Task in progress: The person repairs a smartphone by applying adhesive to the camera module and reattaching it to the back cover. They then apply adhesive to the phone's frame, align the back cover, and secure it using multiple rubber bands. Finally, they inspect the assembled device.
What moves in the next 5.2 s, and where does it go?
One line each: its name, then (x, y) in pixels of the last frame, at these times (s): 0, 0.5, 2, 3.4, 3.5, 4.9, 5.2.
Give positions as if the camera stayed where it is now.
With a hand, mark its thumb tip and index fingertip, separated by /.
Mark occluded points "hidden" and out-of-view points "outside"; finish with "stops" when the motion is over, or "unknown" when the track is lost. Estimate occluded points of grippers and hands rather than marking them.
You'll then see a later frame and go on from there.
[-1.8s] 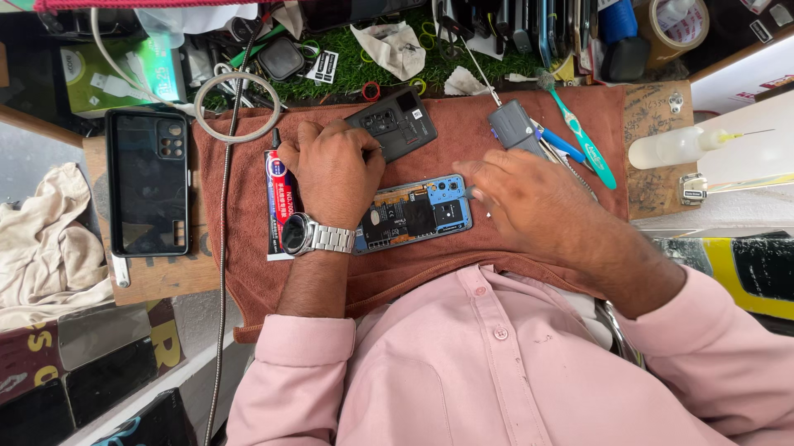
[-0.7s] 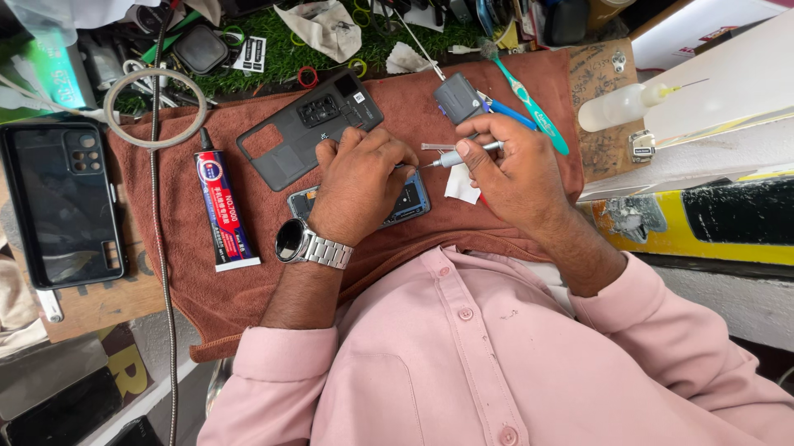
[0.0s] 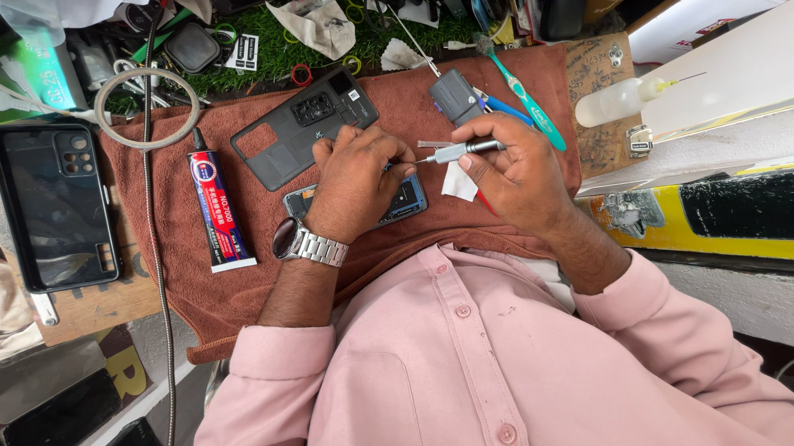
blue opened smartphone: (370, 206) (370, 207) (358, 190) (357, 200) (355, 200) (345, 202) (330, 199)
silver precision screwdriver: (459, 150) (463, 150) (414, 168) (418, 151) (423, 149) hidden hidden
left hand: (415, 174)/(409, 167) (415, 167)/(411, 164) (382, 174)/(376, 154) (377, 161)/(376, 155) (381, 164)/(380, 161) (369, 193)/(371, 181) (296, 137)/(292, 132)
right hand: (464, 161)/(458, 137) (467, 155)/(465, 137) (435, 184)/(411, 163) (411, 146)/(415, 133) (417, 143)/(419, 125) (398, 199)/(370, 186) (391, 199)/(358, 166)

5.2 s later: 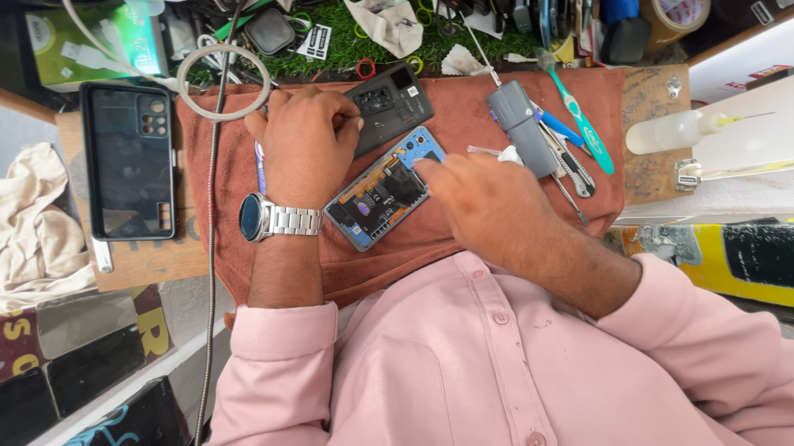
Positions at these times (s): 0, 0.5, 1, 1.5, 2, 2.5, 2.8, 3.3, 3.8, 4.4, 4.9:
blue opened smartphone: (385, 188) (385, 188) (385, 188) (403, 186) (402, 188) (401, 188) (393, 187) stops
silver precision screwdriver: hidden hidden hidden (464, 133) (463, 132) (436, 124) hidden hidden hidden hidden (436, 109)
left hand: (356, 126)/(353, 120) (368, 129)/(370, 127) (391, 112)/(375, 113) (419, 152)/(414, 146) (419, 153)/(415, 145) (418, 158)/(416, 131) (357, 111)/(354, 100) (372, 132)/(370, 127) (372, 114)/(364, 110) (393, 123)/(388, 119) (400, 139)/(396, 132)
right hand: (443, 196)/(418, 161) (451, 201)/(420, 163) (434, 192)/(431, 176) (474, 124)/(473, 113) (468, 137)/(456, 110) (448, 133)/(428, 114) (431, 111)/(407, 76) (427, 106)/(419, 77) (412, 103)/(424, 91) (419, 110)/(408, 86) (427, 109)/(428, 87)

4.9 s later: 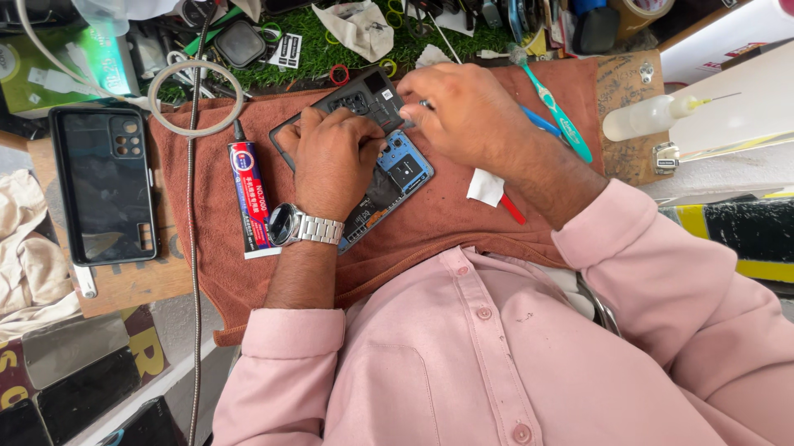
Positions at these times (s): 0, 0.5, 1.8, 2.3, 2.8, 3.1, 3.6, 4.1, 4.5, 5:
blue opened smartphone: (378, 191) (382, 192) (357, 197) (357, 197) (357, 197) (357, 197) (381, 194) (386, 192) (378, 191) (369, 188)
silver precision screwdriver: (414, 114) (439, 121) hidden hidden hidden hidden (452, 144) (455, 147) (460, 153) (445, 168)
left hand: (382, 145)/(378, 139) (400, 148)/(390, 141) (307, 112)/(292, 125) (356, 140)/(356, 127) (348, 103)/(329, 105) (381, 143)/(367, 137) (407, 176)/(398, 162) (417, 178)/(411, 167) (427, 182)/(421, 173) (419, 197)/(425, 179)
right hand: (405, 115)/(405, 93) (436, 114)/(436, 97) (403, 172)/(375, 139) (393, 167)/(374, 127) (392, 178)/(380, 144) (384, 173)/(385, 157) (455, 132)/(455, 123) (457, 150)/(447, 124) (460, 153)/(460, 131) (449, 177)/(438, 160)

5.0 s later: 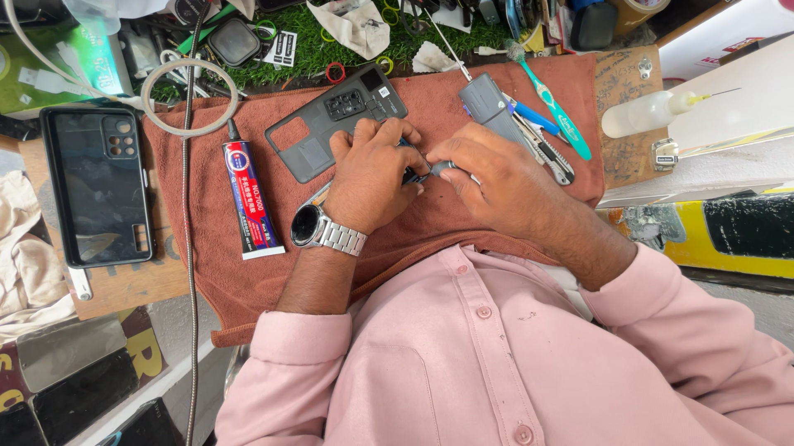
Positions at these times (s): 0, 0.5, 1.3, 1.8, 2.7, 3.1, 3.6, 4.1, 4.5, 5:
silver precision screwdriver: (442, 167) (437, 168) (428, 169) (432, 157) (437, 135) (428, 131) (425, 131) (413, 135) hidden hidden
left hand: (417, 197)/(422, 179) (346, 105)/(336, 108) (355, 133)/(351, 127) (373, 125)/(352, 120) (394, 166)/(389, 153) (394, 160)/(386, 147) (395, 160)/(388, 148) (395, 175)/(393, 151) (398, 173)/(391, 145) (325, 124)/(315, 96)
right hand: (447, 177)/(435, 160) (445, 180)/(420, 157) (436, 175)/(420, 124) (423, 177)/(413, 147) (438, 131)/(439, 120) (432, 139)/(424, 112) (435, 142)/(427, 121) (418, 145)/(401, 127) (400, 149)/(402, 132) (395, 138)/(383, 112)

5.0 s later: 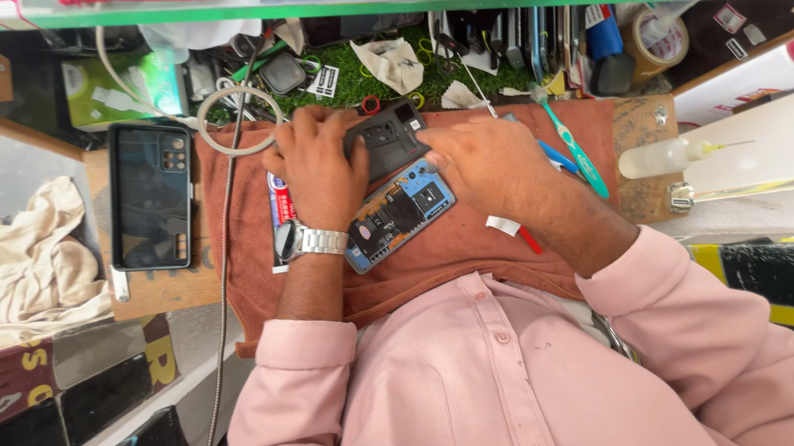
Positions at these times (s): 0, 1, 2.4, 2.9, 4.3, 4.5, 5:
black camera module cover: (378, 134) (380, 152) (445, 191) (462, 169) (456, 141) (458, 141) (463, 141)
small white wipe: (502, 225) (502, 225) (502, 225) hidden (521, 210) (516, 220) (528, 203)
left hand: (359, 140)/(353, 115) (381, 177)/(372, 160) (432, 191)/(454, 151) (431, 165)/(432, 152) (417, 133)/(447, 124) (421, 131)/(444, 127) (424, 130)/(447, 128)
right hand: (427, 158)/(417, 133) (418, 164)/(413, 119) (457, 196)/(455, 185) (468, 184)/(470, 161) (517, 204)/(519, 201) (504, 220)/(506, 193) (542, 207)/(556, 201)

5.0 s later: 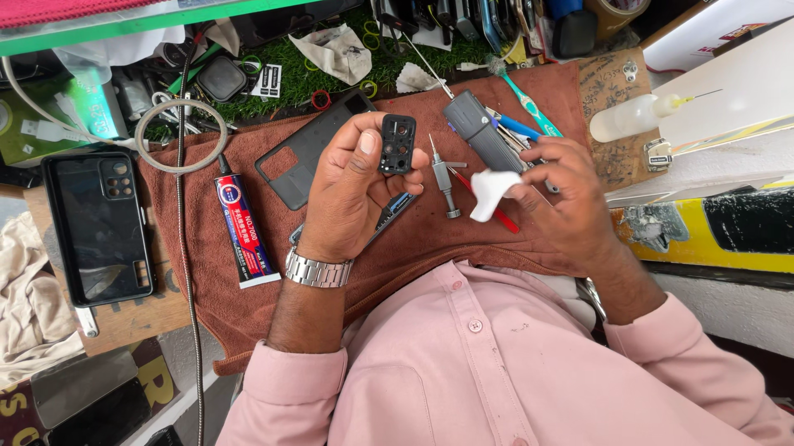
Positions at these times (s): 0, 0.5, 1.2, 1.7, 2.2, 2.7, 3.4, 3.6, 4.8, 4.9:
black camera module cover: (397, 144) (453, 167) (477, 166) (496, 261) (410, 198) (373, 170) stops
small white wipe: (491, 192) (509, 179) (491, 194) (493, 183) (483, 193) (477, 208) (494, 190) stops
left hand: (367, 134)/(394, 128) (437, 168)/(452, 154) (468, 194)/(470, 165) (460, 272)/(507, 192) (491, 394)/(543, 353) (382, 184)/(363, 162) (362, 185)/(355, 172) (361, 178)/(355, 171) (361, 182)/(343, 178) (360, 180)/(341, 179)
right hand: (511, 193)/(524, 184) (486, 181)/(495, 171) (484, 166)/(491, 152) (483, 199)/(489, 172) (480, 195)/(482, 174) (460, 214)/(458, 194) (397, 214)/(380, 172) (394, 214)/(378, 170) (393, 206)/(381, 172) (396, 203)/(383, 174)

